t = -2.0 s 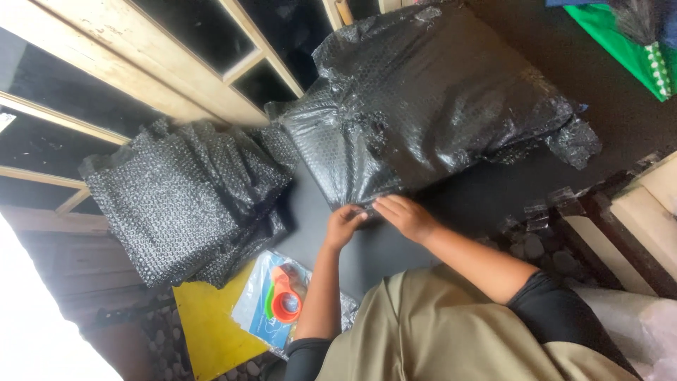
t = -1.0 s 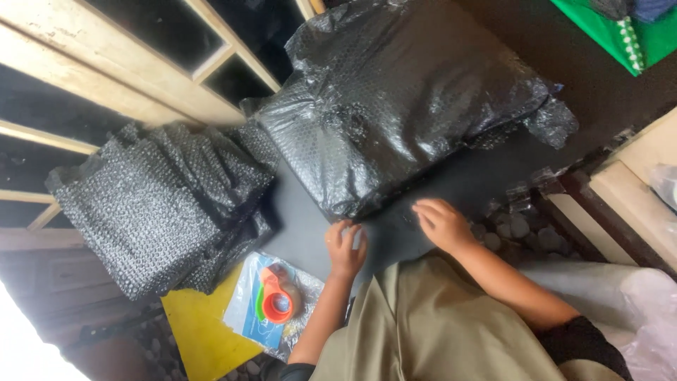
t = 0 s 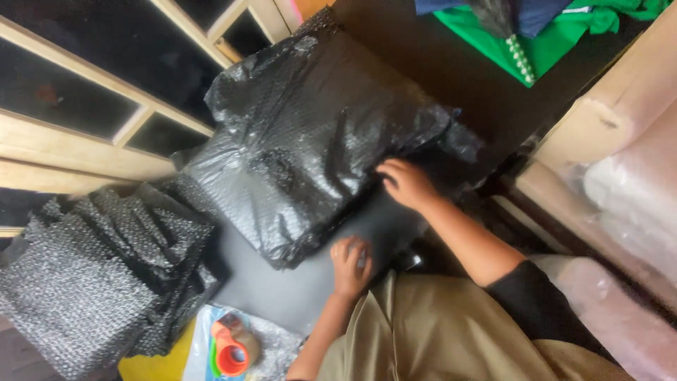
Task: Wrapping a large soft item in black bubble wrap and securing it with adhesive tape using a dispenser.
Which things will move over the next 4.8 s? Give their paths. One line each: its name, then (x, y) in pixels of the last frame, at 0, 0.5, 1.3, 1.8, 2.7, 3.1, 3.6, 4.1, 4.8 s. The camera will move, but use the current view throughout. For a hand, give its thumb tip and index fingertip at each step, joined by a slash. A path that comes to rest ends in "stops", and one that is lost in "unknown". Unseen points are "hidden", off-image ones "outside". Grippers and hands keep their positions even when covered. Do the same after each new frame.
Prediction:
large package wrapped in black bubble wrap: (312, 146) (334, 124) (336, 109) (340, 107) (336, 117) (331, 119) (336, 116) stops
left hand: (369, 254)/(367, 245) (429, 154)/(434, 139) (429, 151)/(428, 152) (424, 152)/(425, 151) (425, 145)/(425, 145) (427, 166)/(419, 145) (430, 150)/(431, 149) (426, 145)/(429, 144) (426, 138)/(425, 140)
right hand: (387, 181)/(378, 170) (459, 141)/(461, 119) (462, 134)/(464, 118) (471, 104)/(485, 86) (435, 144)/(434, 141) (430, 144)/(433, 144) (429, 145)/(427, 139) (433, 147)/(429, 144) (433, 137)/(430, 135)

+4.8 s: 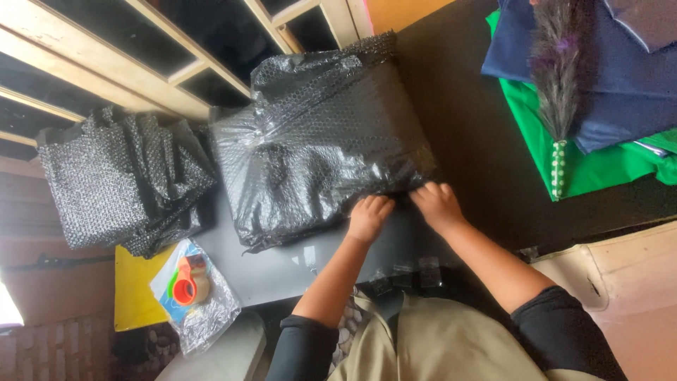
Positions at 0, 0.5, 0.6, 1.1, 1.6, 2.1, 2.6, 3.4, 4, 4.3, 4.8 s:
large package wrapped in black bubble wrap: (323, 146) (323, 144) (321, 142) (324, 144) (324, 143) (324, 148) (326, 146) (321, 147) (327, 142) (321, 142) (280, 205)
short strip of clear tape: hidden hidden hidden (429, 268) (424, 270) (404, 201) (404, 197) hidden hidden hidden hidden
left hand: (393, 203)/(393, 204) (383, 191)/(376, 192) (382, 193)/(374, 188) (385, 195)/(375, 188) (384, 194)/(375, 190) (383, 196)/(374, 190) (384, 198)/(374, 193) (377, 218)/(372, 211) (283, 316)/(282, 313) (305, 297)/(304, 287) (295, 295)/(300, 290)
right hand: (416, 198)/(412, 196) (417, 188)/(418, 174) (410, 191)/(419, 174) (450, 278)/(453, 277) (429, 279)/(431, 277) (408, 203)/(413, 201) (412, 203)/(423, 205) (408, 195)/(409, 184) (450, 167)/(457, 166) (423, 151)/(431, 151) (353, 243)/(350, 225)

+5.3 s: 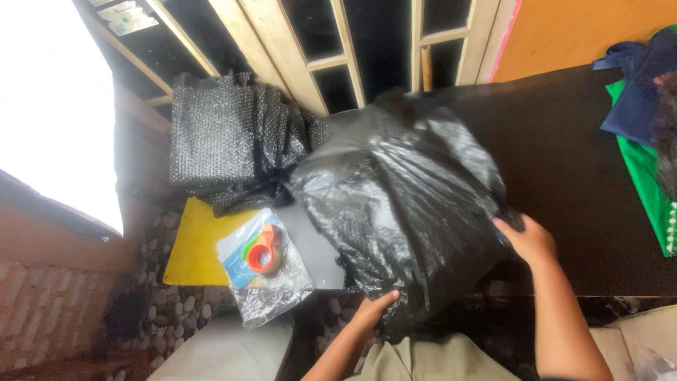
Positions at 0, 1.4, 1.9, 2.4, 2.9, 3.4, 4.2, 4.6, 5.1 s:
large package wrapped in black bubble wrap: (400, 206) (476, 160) (467, 163) (461, 166) (460, 170) (473, 172) (478, 165) (467, 163) (476, 159)
left hand: (395, 294)/(397, 296) (390, 257)/(383, 264) (371, 248)/(370, 245) (365, 252)/(348, 239) (356, 239)/(344, 243) (426, 255)/(415, 234) (426, 196)/(426, 187) (455, 221)/(439, 201) (466, 189)/(480, 170)
right hand: (496, 223)/(510, 224) (399, 255)/(406, 250) (367, 245)/(376, 240) (425, 258)/(425, 251) (416, 265)/(425, 260) (486, 283)/(482, 265) (487, 204)/(491, 198) (456, 176)/(462, 170) (469, 201)/(470, 197)

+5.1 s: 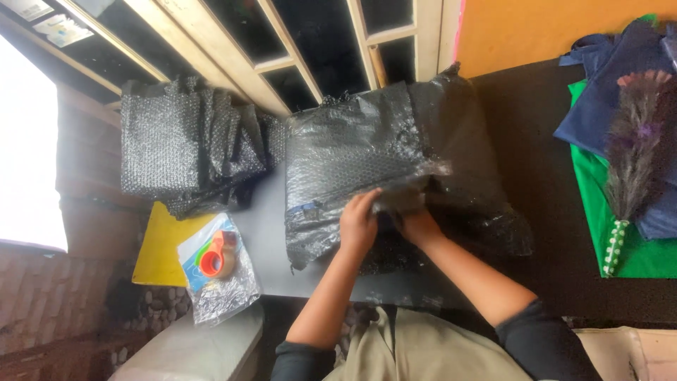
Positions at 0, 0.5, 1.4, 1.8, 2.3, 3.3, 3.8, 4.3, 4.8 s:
left hand: (372, 208)/(381, 190) (366, 241)/(387, 216) (396, 252)/(402, 237) (398, 252)/(405, 227) (391, 278)/(391, 248) (367, 244)/(369, 239) (374, 248)/(372, 242) (367, 222)/(364, 216) (369, 221)/(364, 216)
right hand: (390, 214)/(394, 208) (414, 230)/(413, 212) (423, 262)/(419, 261) (423, 276)/(427, 267) (400, 257)/(402, 237) (388, 254)/(391, 231) (391, 222)/(396, 229) (400, 222)/(405, 214) (391, 229)/(403, 218)

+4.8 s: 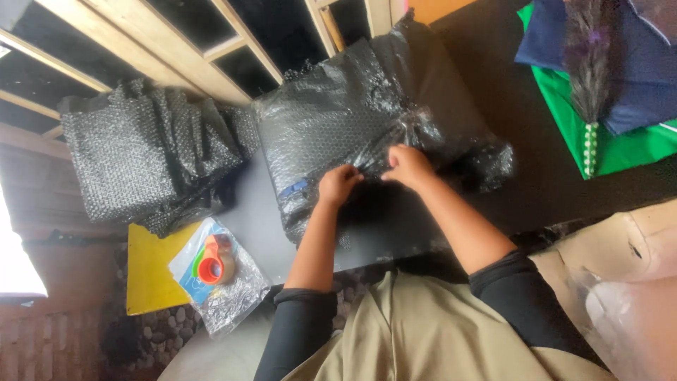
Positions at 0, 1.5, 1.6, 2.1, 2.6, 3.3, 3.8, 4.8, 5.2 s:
large package wrapped in black bubble wrap: (376, 125) (374, 136) (377, 134) (376, 125) (374, 119) (369, 118) (367, 117) (363, 133) (362, 132)
short strip of clear tape: hidden (383, 216) (377, 197) (369, 177) (364, 171) hidden hidden hidden hidden
left hand: (362, 180)/(356, 177) (361, 179)/(354, 179) (360, 179)/(354, 179) (359, 180)/(352, 180) (356, 178)/(350, 178) (352, 189)/(342, 178) (282, 235)/(279, 222) (300, 221)/(287, 222) (306, 239)/(292, 221)
right hand: (385, 181)/(395, 166) (390, 222)/(394, 218) (382, 200)/(386, 197) (379, 178)/(393, 174) (375, 174)/(367, 168) (369, 165)/(363, 160) (323, 224)/(313, 215) (314, 225)/(307, 215) (306, 213)/(306, 213)

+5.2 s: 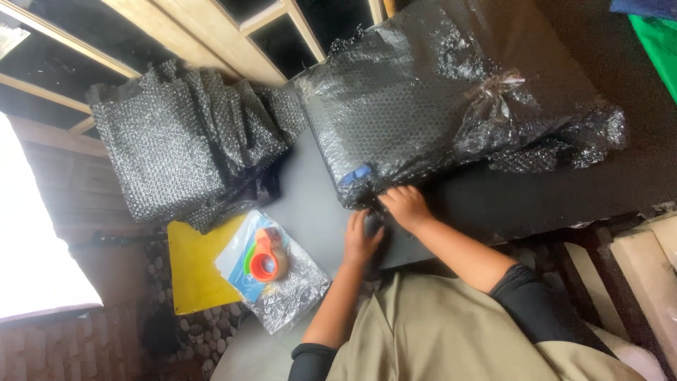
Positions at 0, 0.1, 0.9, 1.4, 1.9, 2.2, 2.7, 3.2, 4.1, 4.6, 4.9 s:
short strip of clear tape: hidden hidden hidden (497, 239) (497, 239) (493, 241) (462, 254) (374, 228) (363, 194) (360, 190) hidden
left hand: (382, 228)/(367, 209) (378, 229)/(369, 205) (364, 204)/(369, 200) (366, 204)/(369, 205) (368, 206)/(378, 201) (373, 208)/(375, 197) (368, 198)/(373, 198) (366, 198)/(368, 198) (362, 197)/(366, 195) (358, 196)/(360, 200) (356, 196)/(359, 201)
right hand: (381, 199)/(381, 199) (381, 198)/(382, 199) (434, 204)/(430, 200) (536, 251)/(544, 244) (500, 250)/(508, 241) (496, 248)/(504, 247) (469, 271)/(469, 268) (382, 231)/(382, 230) (373, 196)/(374, 200) (363, 193)/(373, 200) (354, 191)/(361, 196)

